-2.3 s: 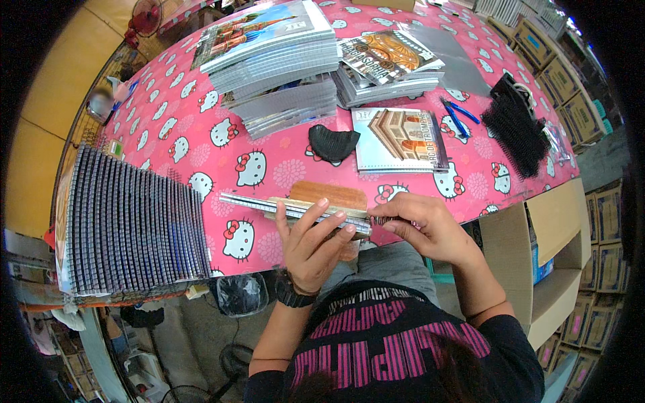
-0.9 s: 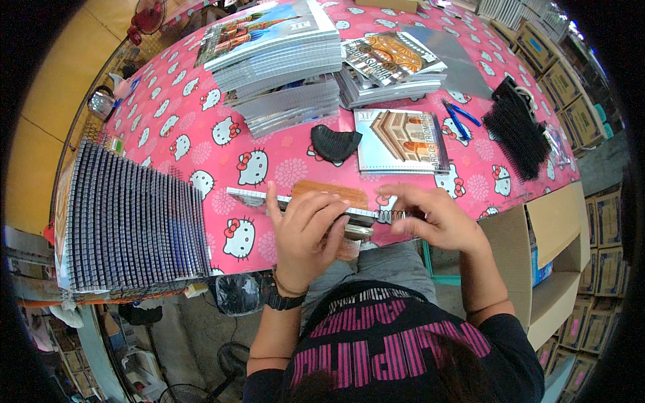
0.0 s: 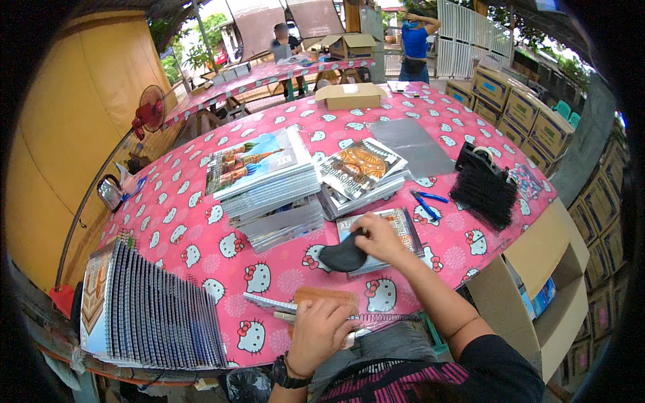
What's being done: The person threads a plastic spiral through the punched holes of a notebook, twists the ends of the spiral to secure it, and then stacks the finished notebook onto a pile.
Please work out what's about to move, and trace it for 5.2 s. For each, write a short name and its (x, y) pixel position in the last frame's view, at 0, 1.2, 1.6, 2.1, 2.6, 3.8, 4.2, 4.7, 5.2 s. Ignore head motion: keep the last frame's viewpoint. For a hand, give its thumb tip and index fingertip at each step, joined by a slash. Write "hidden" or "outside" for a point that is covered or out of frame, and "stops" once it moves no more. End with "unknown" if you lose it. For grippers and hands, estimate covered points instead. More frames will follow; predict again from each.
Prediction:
black rubber pad: (343, 255) (372, 278) (368, 292) (361, 300) (355, 293) (318, 281) (307, 278) (292, 276) (374, 237)
notebook with building cover: (300, 311) (307, 313) (305, 313) (304, 314) (304, 312) (317, 308) (319, 303) (319, 303) (327, 305)
black plastic spiral: (385, 317) (404, 320) (400, 311) (400, 318) (373, 317) (353, 304) (340, 295) (332, 294) (335, 294)
wooden slotted stand: (324, 307) (324, 307) (324, 307) (324, 307) (324, 307) (321, 331) (319, 328) stops
left hand: (359, 323)/(352, 312) (348, 324)/(343, 315) (348, 316)/(342, 310) (327, 327)/(316, 311) (328, 320)/(297, 293) (314, 307)/(254, 285) (314, 303)/(258, 284) (315, 305)/(257, 286) (286, 296)/(276, 284)
right hand: (358, 239)/(355, 232) (380, 289)/(358, 275) (391, 292)/(356, 288) (363, 312)/(349, 300) (355, 302)/(346, 290) (326, 287)/(314, 279) (310, 280)/(309, 272) (295, 280)/(295, 272) (377, 254)/(375, 226)

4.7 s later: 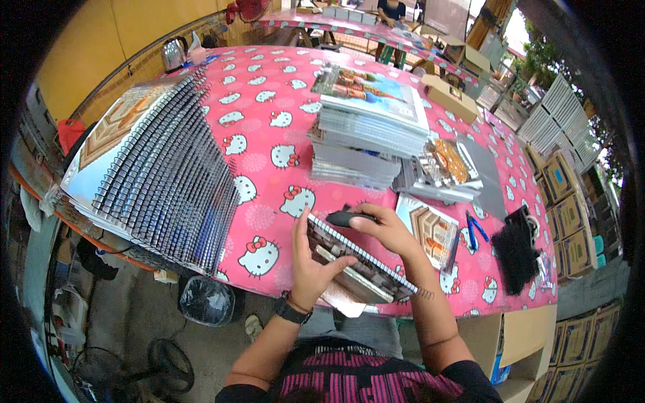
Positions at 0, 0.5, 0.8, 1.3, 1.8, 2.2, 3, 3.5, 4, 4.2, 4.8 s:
black rubber pad: (348, 219) (426, 229) (401, 246) stops
notebook with building cover: (360, 260) (372, 266) (402, 282) (404, 294) (334, 153) (113, 116) (129, 111) stops
notebook with building cover: (429, 230) (429, 230) (429, 230) (429, 230) (429, 230) (429, 230) (429, 234) (416, 253) (391, 259) (377, 273) (326, 259)
black plastic spiral: (371, 258) (381, 259) (404, 263) (401, 274) (267, 183) (155, 105) (149, 121) stops
wooden slotted stand: (345, 282) (345, 282) (344, 280) (333, 272) (353, 272) stops
left hand: (352, 259)/(305, 209) (335, 236)/(332, 217) (400, 272)/(403, 255) (407, 277)/(401, 266) (249, 238)/(236, 207) (139, 144)/(127, 124) (271, 222)/(266, 210) (383, 245)/(385, 214) (341, 246)/(338, 219) (329, 249)/(326, 229) (278, 218)/(288, 208)
right hand: (354, 224)/(347, 217) (419, 245)/(432, 220) (411, 278)/(420, 258) (411, 277)/(417, 269) (518, 243)/(518, 199) (430, 252)/(431, 236) (420, 262)/(426, 247) (445, 263)/(450, 247) (401, 307)/(401, 298) (393, 312)/(397, 297) (488, 264)/(497, 262)

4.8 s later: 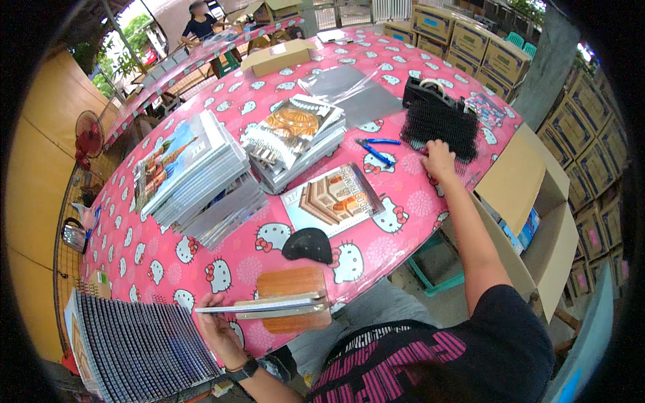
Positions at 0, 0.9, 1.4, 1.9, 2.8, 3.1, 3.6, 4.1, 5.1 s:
black rubber pad: (308, 245) (308, 245) (308, 245) (308, 245) (308, 245) (308, 245) (306, 246) (328, 200) (332, 254)
notebook with building cover: (262, 306) (269, 303) (272, 297) (263, 300) (269, 296) (267, 301) (270, 303) (267, 301) (271, 295)
black plastic spiral: hidden (382, 197) (348, 262) (337, 271) (338, 272) (338, 278) (359, 278) (360, 286) (351, 284)
left hand: (202, 314)/(207, 296) (341, 302)/(320, 277) (334, 280)/(326, 277) (308, 291)/(304, 283) (317, 288)/(312, 284) (313, 293)/(306, 290) (333, 299)/(325, 288) (331, 295)/(321, 286) (319, 296)/(295, 274)
right hand: (422, 158)/(429, 147) (379, 203)/(369, 181) (344, 273)/(323, 256) (328, 282)/(318, 270) (339, 279)/(329, 272) (332, 285)/(324, 281) (313, 244)/(301, 218) (337, 222)/(328, 193) (355, 259)/(329, 258)

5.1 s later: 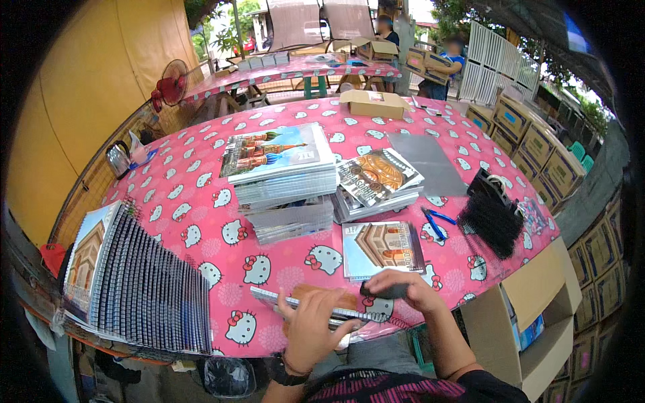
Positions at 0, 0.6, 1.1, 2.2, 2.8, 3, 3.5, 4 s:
black rubber pad: (385, 290) (363, 295) (345, 294) (324, 290) (299, 272) (308, 276) (354, 248) (354, 248)
notebook with building cover: (312, 305) (311, 307) (304, 307) (323, 304) (325, 303) (326, 306) (338, 310) (336, 319)
black plastic spiral: (388, 320) (382, 321) (354, 315) (351, 309) (335, 302) (335, 298) (335, 289) (331, 299)
wooden slotted stand: (322, 310) (322, 310) (322, 310) (313, 327) (310, 329) (310, 329) (328, 327) (324, 337)
left hand: (354, 321)/(345, 295) (342, 322)/(325, 287) (294, 306)/(241, 278) (280, 291)/(270, 273) (277, 292)/(270, 275) (276, 293)/(272, 277) (329, 296)/(321, 282) (335, 301)/(330, 293)
right hand: (403, 300)/(377, 293) (369, 307)/(365, 292) (353, 304)/(345, 291) (328, 283)/(318, 281) (309, 276)/(303, 270) (311, 278)/(310, 263) (351, 298)/(342, 279) (338, 307)/(345, 293)

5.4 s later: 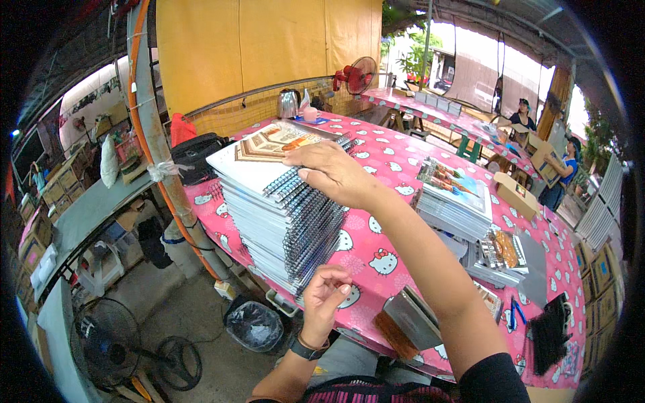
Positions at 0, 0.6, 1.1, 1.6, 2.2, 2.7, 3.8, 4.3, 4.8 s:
notebook with building cover: (488, 300) (488, 300) (489, 302) (493, 271) (472, 294) (420, 315) (451, 301) (463, 292) (460, 292)
left hand: (349, 286)/(346, 274) (372, 283)/(370, 277) (395, 289)/(393, 281) (427, 282)/(424, 267) (414, 288)/(414, 263) (387, 282)/(387, 268) (399, 274)/(397, 265) (417, 285)/(404, 254) (449, 342)/(456, 324)
right hand: (301, 180)/(289, 160) (471, 326)/(474, 316) (462, 333)/(464, 322) (493, 302)/(507, 285) (453, 355)/(457, 350) (494, 344)/(497, 334) (446, 355)/(451, 337) (464, 338)/(458, 332) (463, 348)/(465, 338)

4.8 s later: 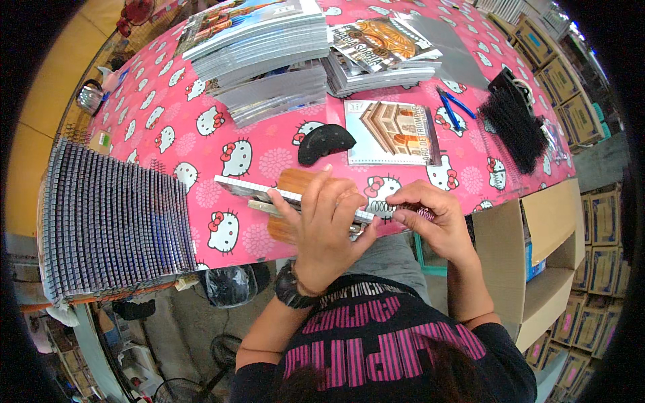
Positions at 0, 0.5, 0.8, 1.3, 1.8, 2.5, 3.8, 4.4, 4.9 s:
black rubber pad: (324, 143) (324, 143) (324, 143) (324, 143) (324, 143) (324, 143) (386, 153) (388, 208) (352, 198)
notebook with building cover: (292, 199) (291, 200) (291, 205) (287, 197) (285, 200) (284, 203) (282, 204) (283, 203) (272, 196)
black plastic spiral: (398, 210) (402, 215) (402, 218) (389, 212) (376, 215) (375, 221) (394, 231) (376, 224) (384, 220)
wooden slotted stand: (302, 207) (302, 207) (302, 207) (302, 207) (302, 207) (302, 207) (302, 207) (303, 217) (290, 227)
left hand: (372, 219)/(364, 194) (344, 223)/(358, 209) (351, 227)/(358, 203) (351, 226)/(356, 199) (342, 220)/(345, 211) (354, 233)/(353, 217) (348, 224)/(345, 211) (324, 219)/(306, 182) (304, 205)/(223, 157)
right hand: (399, 218)/(392, 203) (398, 226)/(389, 215) (395, 223)/(386, 215) (383, 220)/(370, 206) (382, 226)/(372, 213) (374, 220)/(360, 200) (378, 172)/(390, 143) (394, 210)/(364, 201) (350, 196)/(338, 182)

